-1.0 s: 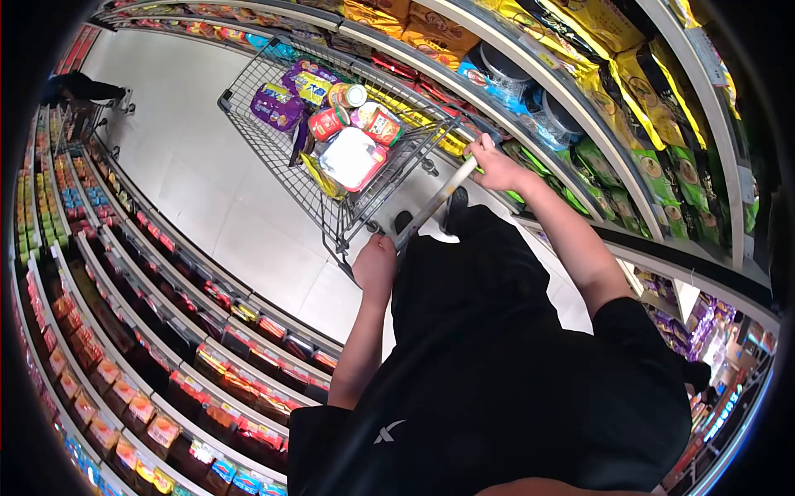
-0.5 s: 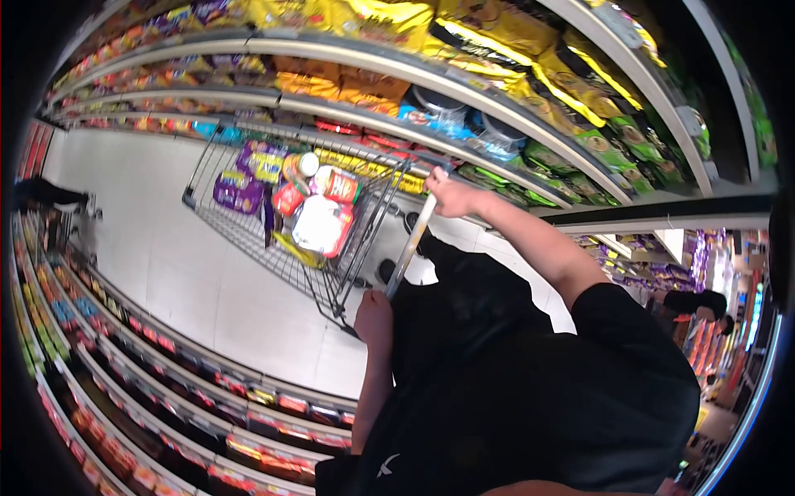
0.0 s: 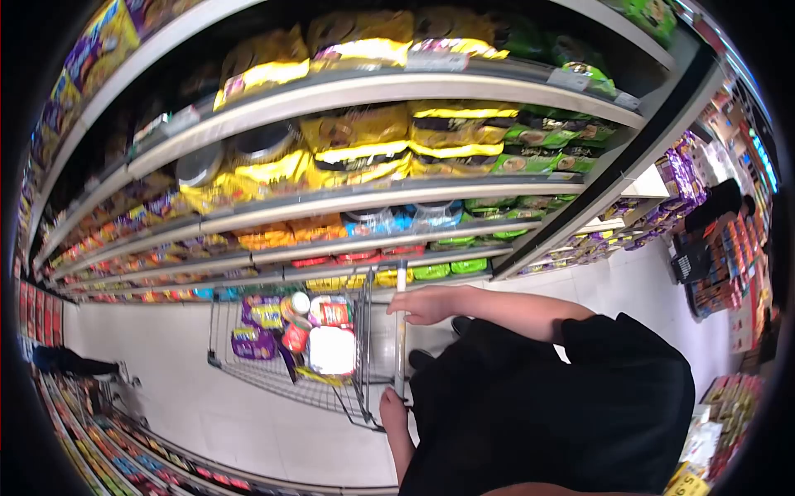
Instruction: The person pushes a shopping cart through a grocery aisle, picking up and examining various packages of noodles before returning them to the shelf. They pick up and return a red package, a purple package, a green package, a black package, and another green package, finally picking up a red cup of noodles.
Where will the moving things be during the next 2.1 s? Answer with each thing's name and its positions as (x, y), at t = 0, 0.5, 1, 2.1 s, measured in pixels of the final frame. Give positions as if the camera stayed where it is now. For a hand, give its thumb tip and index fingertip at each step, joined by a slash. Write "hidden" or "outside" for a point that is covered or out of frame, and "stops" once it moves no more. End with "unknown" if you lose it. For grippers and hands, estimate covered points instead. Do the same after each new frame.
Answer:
metal shopping cart with groceries: (302, 341) (317, 332) (320, 327) (330, 329)
left hand: (387, 389)/(400, 395) (414, 350)/(388, 346) (418, 356)/(386, 344) (437, 356)/(406, 343)
right hand: (410, 317)/(393, 310) (586, 111)/(581, 102) (578, 77)/(577, 74) (595, 81)/(586, 70)

